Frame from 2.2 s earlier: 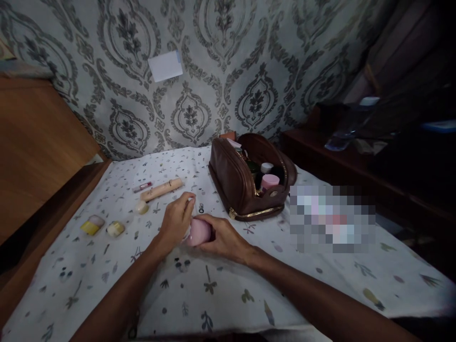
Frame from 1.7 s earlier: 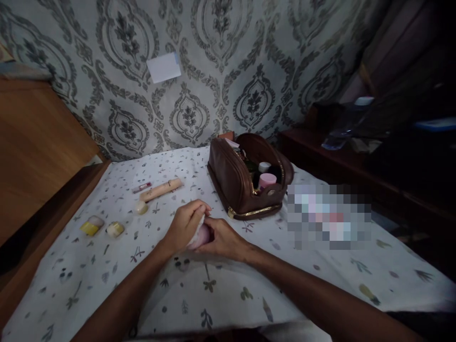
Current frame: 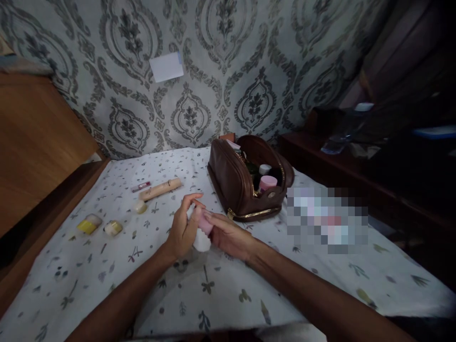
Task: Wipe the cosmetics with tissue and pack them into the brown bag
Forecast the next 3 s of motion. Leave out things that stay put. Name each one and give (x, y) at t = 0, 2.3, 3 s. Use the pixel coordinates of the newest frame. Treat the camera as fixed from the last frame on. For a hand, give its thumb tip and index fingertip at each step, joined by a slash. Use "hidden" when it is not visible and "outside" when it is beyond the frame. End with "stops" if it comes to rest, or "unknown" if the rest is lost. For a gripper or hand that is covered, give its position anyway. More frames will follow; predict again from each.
pink cream jar: (204, 224) (213, 216) (241, 202)
white tissue: (200, 238) (192, 210) (208, 218)
left hand: (199, 205)/(201, 197) (199, 208)/(205, 200) (199, 220)/(213, 201)
right hand: (203, 213)/(193, 211) (218, 209)/(210, 207) (251, 220)/(240, 186)

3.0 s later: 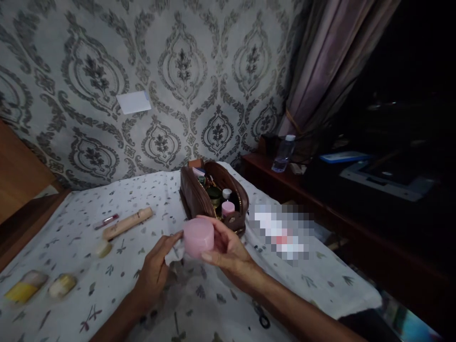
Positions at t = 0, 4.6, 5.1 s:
pink cream jar: (198, 237) hidden (208, 182)
white tissue: (175, 253) (181, 249) (156, 241)
left hand: (165, 257)/(179, 232) (182, 254)/(192, 240) (152, 253)/(160, 234)

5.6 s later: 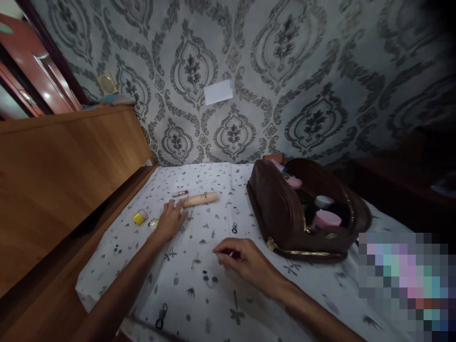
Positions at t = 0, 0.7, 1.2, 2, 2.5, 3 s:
white tissue: (178, 203) (179, 208) (192, 215) (226, 236) (237, 236) hidden
jar with yellow lid: (140, 217) (140, 217) (161, 224) (220, 245) (223, 239) (226, 234)
left hand: (183, 209)/(184, 201) (183, 217)/(186, 207) (154, 206)/(150, 197) (231, 248)/(234, 225) (240, 250)/(254, 235) (229, 226)/(228, 236)
right hand: (219, 254)/(214, 257) (218, 248)/(215, 245) (221, 254)/(218, 252) (238, 241)/(228, 233) (244, 230)/(238, 232) (229, 247)/(230, 227)

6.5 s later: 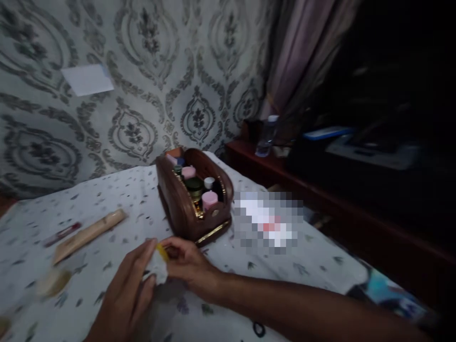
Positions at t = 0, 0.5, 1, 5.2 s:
white tissue: (157, 268) hidden hidden (153, 250)
jar with yellow lid: (162, 254) (148, 287) (149, 282) (203, 195)
right hand: (155, 277)/(156, 252) (143, 334)/(142, 283) (142, 318)/(152, 270) (184, 246)/(171, 244)

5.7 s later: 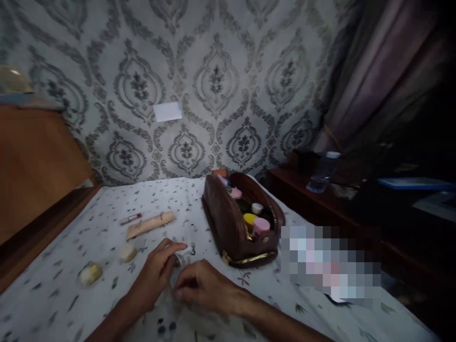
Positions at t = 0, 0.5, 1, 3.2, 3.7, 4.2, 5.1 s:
white tissue: (181, 256) (74, 261) (93, 269) hidden hidden (194, 270) (196, 259)
small white and gold jar: (90, 274) (90, 274) (97, 277) hidden hidden (203, 277) (199, 269)
left hand: (177, 252)/(190, 246) (81, 269)/(85, 248) (107, 273)/(105, 256) unknown
right hand: (183, 296)/(179, 299) (155, 297)/(158, 296) (158, 302)/(156, 298) unknown

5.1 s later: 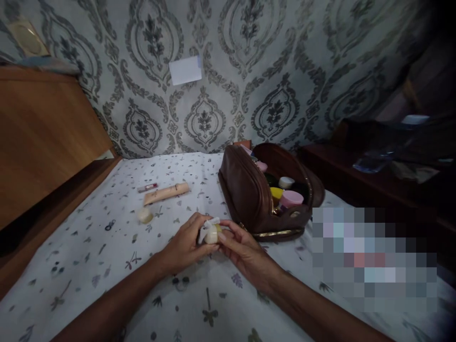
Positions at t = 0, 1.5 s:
left hand: (218, 243)/(215, 227) (213, 227)/(212, 223)

